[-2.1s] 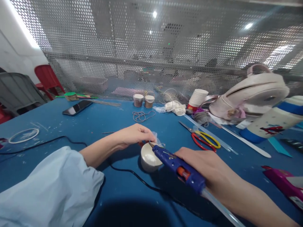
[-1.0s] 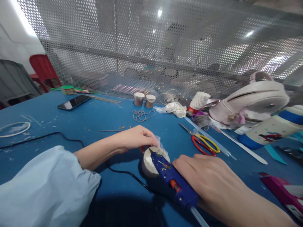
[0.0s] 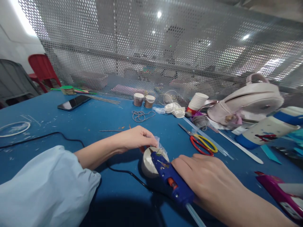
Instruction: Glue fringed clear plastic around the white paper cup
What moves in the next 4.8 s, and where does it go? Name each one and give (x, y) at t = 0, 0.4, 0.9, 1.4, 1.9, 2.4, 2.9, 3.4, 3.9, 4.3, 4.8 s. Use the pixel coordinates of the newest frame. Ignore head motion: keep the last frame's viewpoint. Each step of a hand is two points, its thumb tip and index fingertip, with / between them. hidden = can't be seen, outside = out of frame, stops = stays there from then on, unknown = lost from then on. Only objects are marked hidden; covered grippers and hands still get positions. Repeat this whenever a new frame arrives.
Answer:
blue hot glue gun: (171, 178) (170, 180) (170, 179) (221, 156) (179, 142) (181, 143) (193, 144) stops
fringed clear plastic strip: (159, 143) (159, 143) (159, 144) (159, 145) (155, 143) (153, 145) (151, 146) stops
left hand: (160, 144)/(158, 149) (160, 145)/(157, 150) (161, 145)/(158, 151) (160, 148)/(157, 153) (156, 145)/(152, 150) (152, 148)/(149, 152) (149, 151)/(149, 155) (148, 151)/(148, 155) (152, 150)/(147, 157) (149, 148)/(149, 151) (147, 150)/(148, 150)
right hand: (187, 167)/(182, 180) (184, 167)/(181, 181) (188, 169)/(183, 182) (198, 156)/(198, 159) (175, 145)/(173, 144) (190, 163)/(192, 164) (162, 151)/(154, 144) (157, 152)/(150, 153) (158, 150)/(153, 152) (158, 149)/(153, 150) (156, 150)/(156, 155)

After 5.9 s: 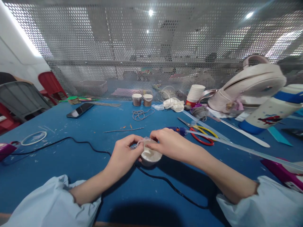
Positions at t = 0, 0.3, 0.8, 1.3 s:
right hand: (149, 143)/(156, 148) (147, 141)/(153, 145) (144, 140)/(152, 144) (143, 142)/(152, 144)

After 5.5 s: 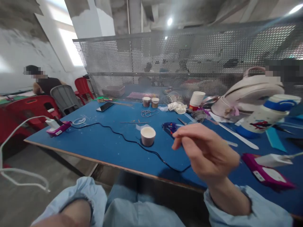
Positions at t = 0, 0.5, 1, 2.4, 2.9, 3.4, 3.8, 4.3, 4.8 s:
blue hot glue gun: (170, 128) (170, 128) (170, 128) (170, 128) (171, 126) (173, 125) (165, 132) (156, 136) (154, 135)
fringed clear plastic strip: (141, 127) (141, 127) (141, 127) (145, 124) (149, 122) (153, 121) (152, 122) stops
right hand: (186, 141)/(182, 138) (163, 139)/(157, 138) (159, 135)/(157, 126) (169, 138)/(168, 137) (175, 132)/(177, 131) (172, 129)/(172, 132) (166, 140)/(164, 135) (165, 138)/(162, 140) (165, 136)/(162, 139)

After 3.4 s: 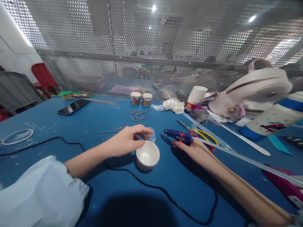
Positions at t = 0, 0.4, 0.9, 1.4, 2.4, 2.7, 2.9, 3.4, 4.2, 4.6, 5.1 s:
blue hot glue gun: (179, 136) (183, 168) (164, 174) (159, 172) (159, 174) (158, 176) (160, 175) (158, 181) (190, 138) (181, 139) (186, 139)
white paper cup: (148, 156) (147, 156) (146, 158) (147, 160) (148, 161) (148, 161) (149, 162) (148, 163) (151, 163) stops
fringed clear plastic strip: (151, 134) (149, 136) (148, 137) (148, 138) (149, 139) (149, 139) (150, 140) (149, 141) (149, 140) (147, 139) (146, 143)
left hand: (144, 142)/(154, 135) (142, 143)/(150, 135) (142, 146)/(149, 136) (143, 148)/(149, 138) (145, 149)/(149, 138) (145, 150)/(149, 138) (145, 151)/(149, 139) (145, 152)/(149, 140) (146, 143)/(147, 140) (143, 141)/(140, 141) (143, 145)/(134, 147)
right hand: (176, 141)/(175, 144) (179, 174)/(174, 164) (177, 170)/(172, 174) (176, 164)/(172, 172) (179, 164)/(174, 175) (174, 166)/(172, 175) (181, 165)/(174, 176) (177, 167)/(174, 179) (181, 143)/(183, 147) (180, 148)/(180, 147) (194, 165)/(195, 168)

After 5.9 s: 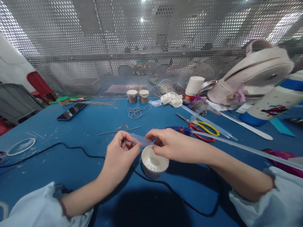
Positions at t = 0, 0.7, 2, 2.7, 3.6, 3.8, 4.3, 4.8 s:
fringed clear plastic strip: (142, 140) (141, 144) (139, 146) (139, 147) (144, 147) (145, 147) (150, 147) (156, 145)
left hand: (142, 142)/(131, 142) (141, 150)/(130, 149) (139, 152)/(131, 150) (139, 151)/(132, 149) (138, 149)/(142, 151) (134, 153)/(144, 152) (148, 147)/(159, 146) (154, 142)/(159, 146)
right hand: (155, 147)/(145, 142) (154, 147)/(153, 150) (148, 147)/(150, 152) (146, 151)/(150, 154) (185, 151)/(199, 162) (186, 149)/(203, 155) (176, 137)/(177, 140) (201, 177)/(195, 173)

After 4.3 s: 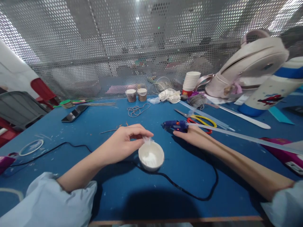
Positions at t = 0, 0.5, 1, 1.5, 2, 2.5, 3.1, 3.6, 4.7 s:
blue hot glue gun: (176, 127) (206, 159) (171, 172) (157, 175) (150, 170) (150, 171) (152, 172) (152, 173) (174, 131)
fringed clear plastic strip: (147, 139) (153, 138) (155, 140) (150, 139) (149, 137) (150, 138) (149, 138) (149, 139) (144, 140)
left hand: (146, 140)/(156, 139) (151, 135)/(156, 138) (154, 136)/(158, 139) (151, 135)/(153, 135) (151, 134)/(152, 133) (151, 135)/(151, 133) (151, 135)/(150, 134) (151, 136)/(150, 134) (138, 141)/(139, 142)
right hand: (174, 131)/(176, 134) (195, 164)/(189, 161) (191, 173)/(181, 177) (177, 166)/(174, 172) (175, 159)/(170, 168) (174, 158)/(168, 168) (173, 159)/(169, 168) (169, 159)/(170, 168) (175, 136)/(177, 134)

